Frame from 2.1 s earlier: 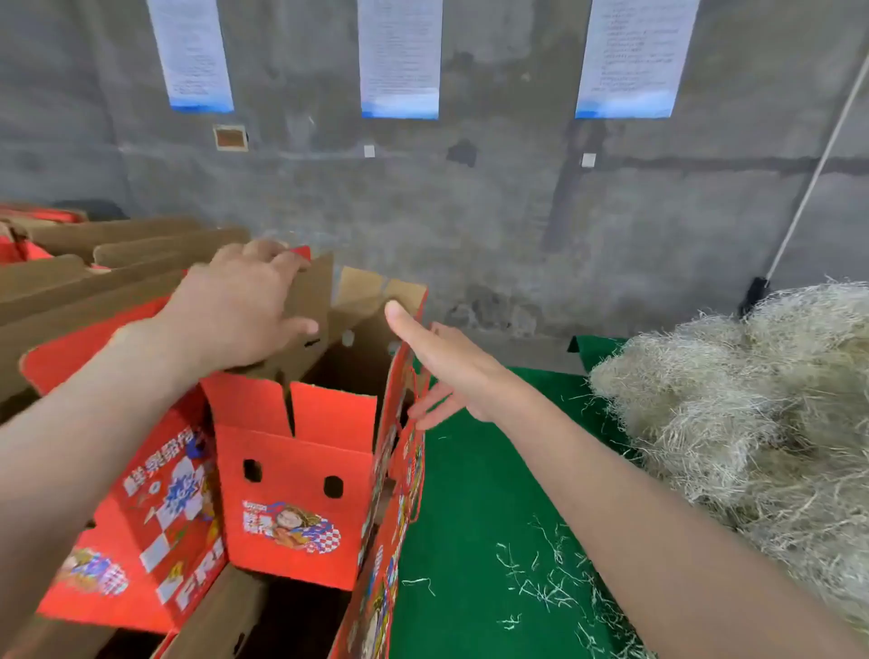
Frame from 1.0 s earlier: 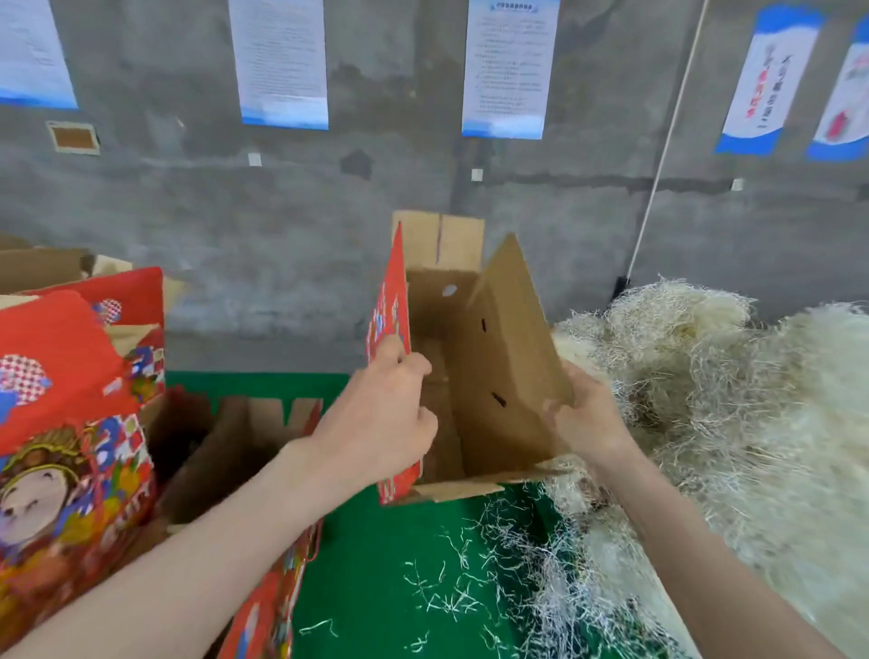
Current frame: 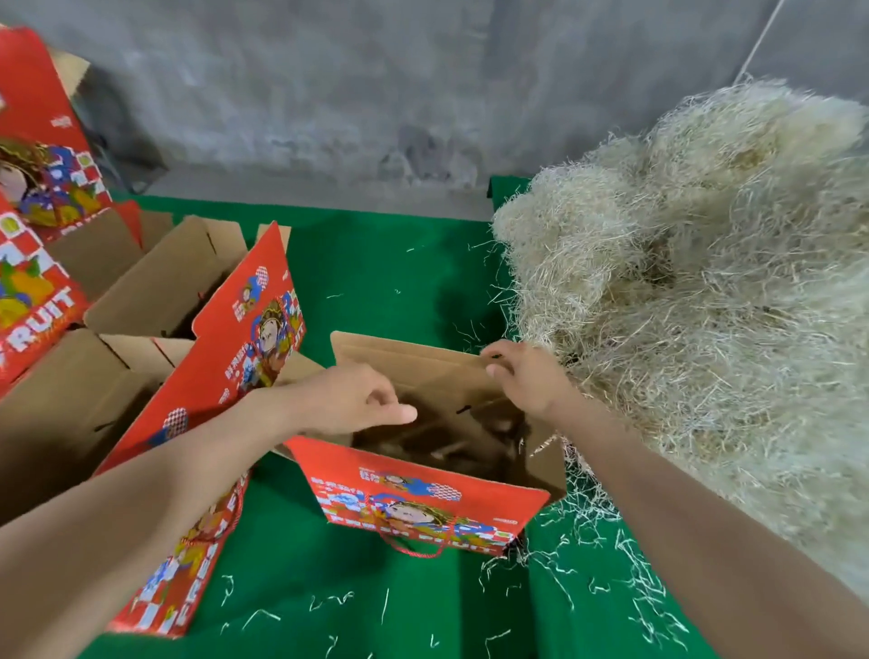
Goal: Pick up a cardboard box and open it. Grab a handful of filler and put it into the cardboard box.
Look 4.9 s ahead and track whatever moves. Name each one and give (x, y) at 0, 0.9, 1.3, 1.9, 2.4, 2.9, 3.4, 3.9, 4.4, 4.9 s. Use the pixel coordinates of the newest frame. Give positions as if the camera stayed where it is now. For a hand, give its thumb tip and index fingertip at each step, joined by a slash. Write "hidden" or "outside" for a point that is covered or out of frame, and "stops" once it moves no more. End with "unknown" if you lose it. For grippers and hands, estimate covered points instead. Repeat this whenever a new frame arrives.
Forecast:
red cardboard fruit box: (424, 455) (678, 374) stops
bunch of shredded paper filler: hidden hidden (695, 322) (650, 340) (652, 286) (678, 289) (670, 285) (689, 218) (691, 292) (666, 224)
left hand: (416, 411)/(386, 426) (526, 380)/(536, 349) (739, 366)/(657, 266) (653, 335)/(591, 297) (635, 263)/(636, 253) (687, 259)/(675, 255) (683, 219)/(652, 234) (664, 210)/(688, 210) (705, 290)/(680, 289) (650, 160)/(641, 167)
right hand: (491, 364)/(483, 351) (664, 379)/(720, 294) (751, 348)/(741, 317) (782, 270)/(753, 203) (747, 318)/(754, 228) (729, 300)/(728, 274) (727, 359)/(759, 338) (704, 295)/(786, 169) (719, 298)/(701, 274) (720, 378)/(710, 348)

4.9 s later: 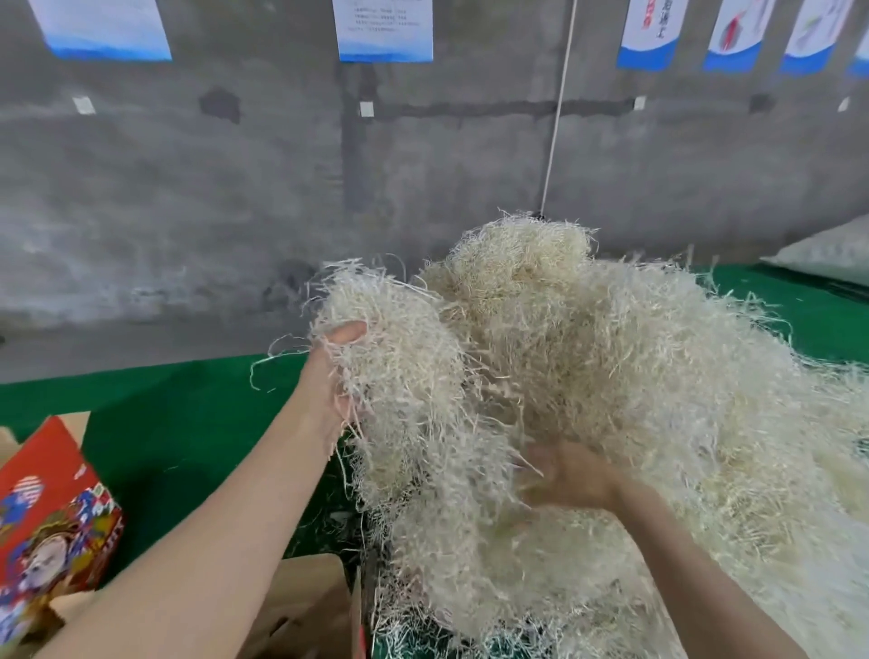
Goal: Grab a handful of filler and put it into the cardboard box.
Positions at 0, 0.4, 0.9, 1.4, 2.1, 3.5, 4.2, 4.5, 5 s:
bunch of shredded paper filler: (401, 374) (441, 364) (447, 402) (419, 342) (415, 319) (373, 364) (377, 398) (338, 363) (196, 522)
left hand: (367, 323)/(362, 330) (407, 327)/(418, 335) (448, 449)/(431, 429) (425, 377)/(409, 361) (434, 367)/(410, 356) (361, 340)/(360, 338) (365, 411)/(370, 413) (322, 364)/(324, 365) (203, 570)/(207, 563)
right hand: (516, 493)/(510, 459) (500, 391)/(478, 391) (471, 459)/(473, 417) (504, 458)/(507, 442) (424, 449)/(430, 439) (458, 455)/(487, 353) (500, 389)/(502, 375) (441, 290)/(437, 258) (238, 599)/(237, 566)

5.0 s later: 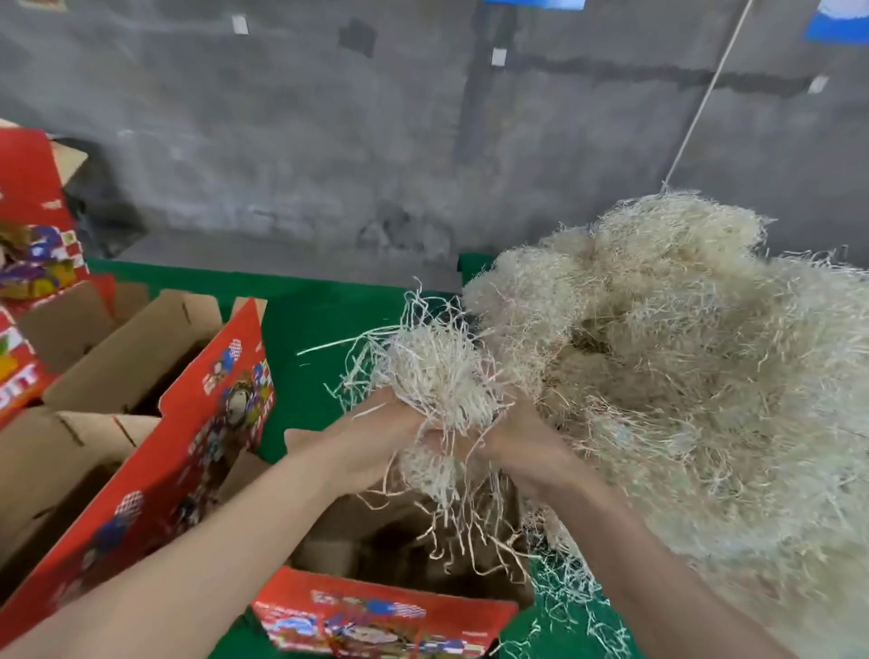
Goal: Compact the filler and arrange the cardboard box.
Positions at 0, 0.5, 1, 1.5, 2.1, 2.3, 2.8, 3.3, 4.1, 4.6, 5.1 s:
bunch of shredded paper filler: (437, 394) (416, 443) (374, 491) (384, 501) (381, 506) (382, 509) (384, 516) (381, 515) (388, 514) stops
left hand: (446, 430)/(465, 423) (362, 451)/(357, 383) (356, 518)/(359, 454) (329, 525)/(337, 467) (338, 499)/(323, 461) (376, 528)/(384, 478) (357, 511)/(350, 459) (361, 510)/(371, 468) (390, 502)/(380, 479) (386, 520)/(381, 501) (335, 487)/(335, 480)
right hand: (459, 461)/(453, 438) (453, 457)/(465, 439) (389, 518)/(391, 488) (464, 512)/(449, 496) (470, 500)/(464, 469) (382, 531)/(390, 482) (420, 507)/(422, 476) (357, 508)/(398, 480) (391, 477)/(435, 452) (416, 471)/(430, 473) (482, 517)/(471, 498)

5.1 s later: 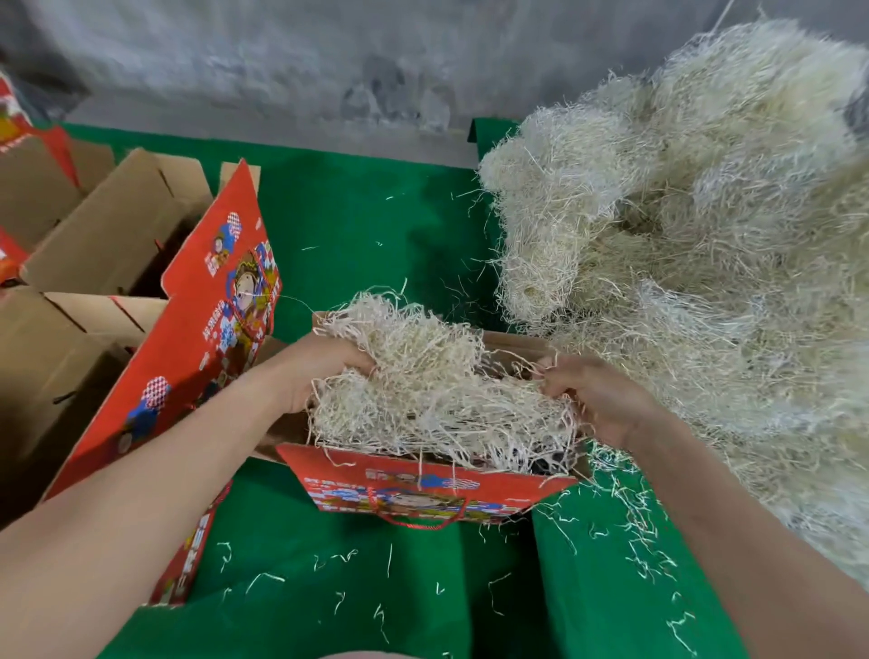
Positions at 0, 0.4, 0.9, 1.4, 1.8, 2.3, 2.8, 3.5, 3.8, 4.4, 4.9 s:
bunch of shredded paper filler: (434, 394) (434, 404) (436, 397) (430, 429) (425, 436) (418, 449) (406, 453) (394, 459) (414, 454) stops
left hand: (376, 371)/(373, 365) (421, 383)/(401, 368) (422, 391)/(415, 375) (386, 421)/(379, 420) (396, 436)/(389, 416) (363, 454)/(365, 458) (368, 432)/(358, 438) (338, 453)/(349, 440) (363, 430)/(363, 436) (362, 481)/(400, 482) (366, 467)/(390, 462)
right hand: (536, 400)/(524, 381) (473, 392)/(476, 394) (461, 389)/(466, 372) (481, 416)/(490, 424) (465, 443)/(479, 444) (437, 461)/(399, 449) (433, 442)/(419, 444) (414, 458)/(387, 453) (441, 430)/(413, 433) (462, 469)/(451, 467) (452, 470)/(433, 462)

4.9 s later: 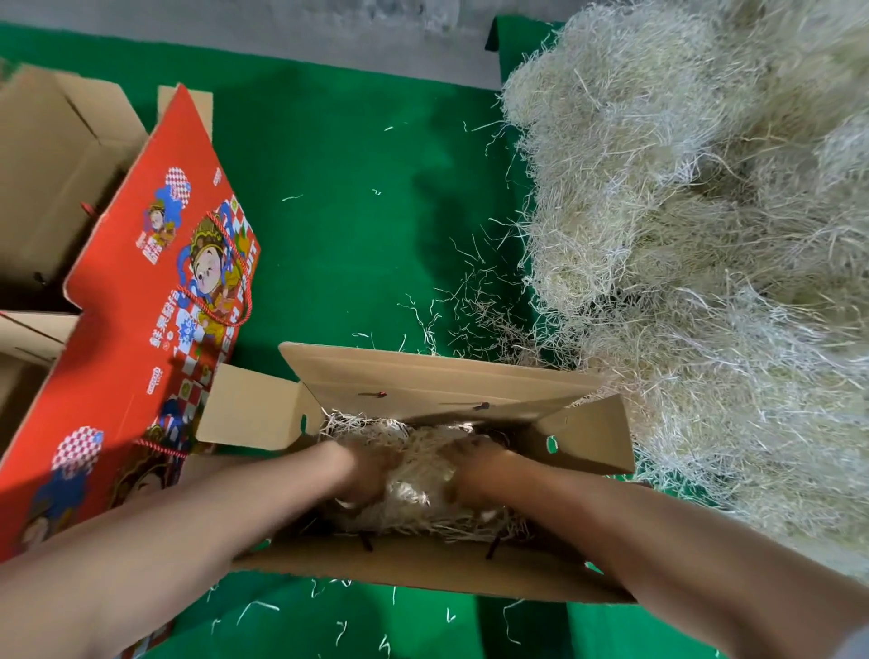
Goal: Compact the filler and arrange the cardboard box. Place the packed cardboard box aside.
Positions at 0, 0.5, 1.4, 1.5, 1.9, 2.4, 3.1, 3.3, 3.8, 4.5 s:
red cardboard fruit box: (432, 469) (432, 469) (436, 458) (429, 436) (427, 364) (417, 333) (452, 154) (474, 125) (488, 118) (488, 118)
bunch of shredded paper filler: (418, 478) (418, 479) (467, 528) (467, 528) (467, 528) (467, 528) (467, 528) (467, 528) hidden hidden
red cardboard fruit box: (106, 201) (106, 201) (106, 201) (106, 201) (106, 201) (106, 201) (100, 221) (84, 221) (91, 225) (372, 359)
right hand: (466, 491)/(443, 474) (488, 507)/(468, 497) (517, 354)/(531, 354) (512, 342)/(530, 349) (487, 345)/(512, 303) (428, 394)/(407, 338) (438, 189)/(443, 176) (465, 143)/(467, 138) (400, 157)/(389, 104) (423, 386)/(425, 372)

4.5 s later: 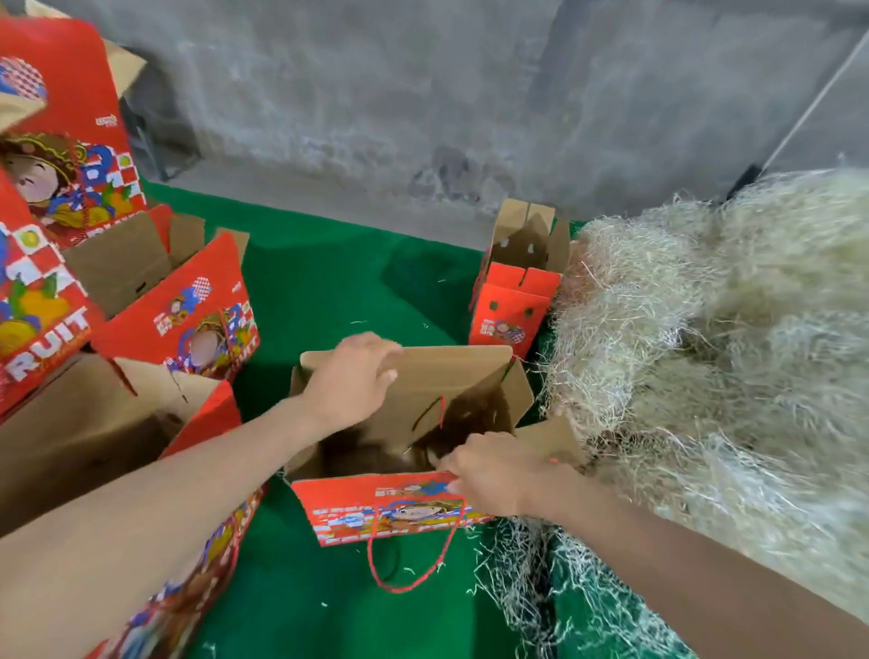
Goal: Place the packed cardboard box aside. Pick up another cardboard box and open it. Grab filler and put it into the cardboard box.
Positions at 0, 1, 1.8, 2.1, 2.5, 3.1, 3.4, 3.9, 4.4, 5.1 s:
red cardboard fruit box: (407, 448) (409, 642) outside outside (690, 593) stops
bunch of shredded paper filler: hidden hidden hidden hidden hidden (835, 380) (779, 365) (776, 413) (734, 396) (781, 450)
left hand: (394, 369)/(397, 349) (388, 527)/(396, 530) (407, 530)/(410, 516) (453, 494)/(435, 498) (627, 471)/(614, 454) outside/(799, 330) (828, 424)/(797, 408) (779, 397)/(768, 391) (763, 341)/(759, 340) (806, 524)/(762, 504)
right hand: (444, 478)/(447, 469) (476, 527)/(477, 517) (477, 547)/(507, 563) (515, 508)/(529, 531) (670, 452)/(674, 412) (865, 423)/outside outside outside outside/(866, 457) (828, 433)/(803, 394)

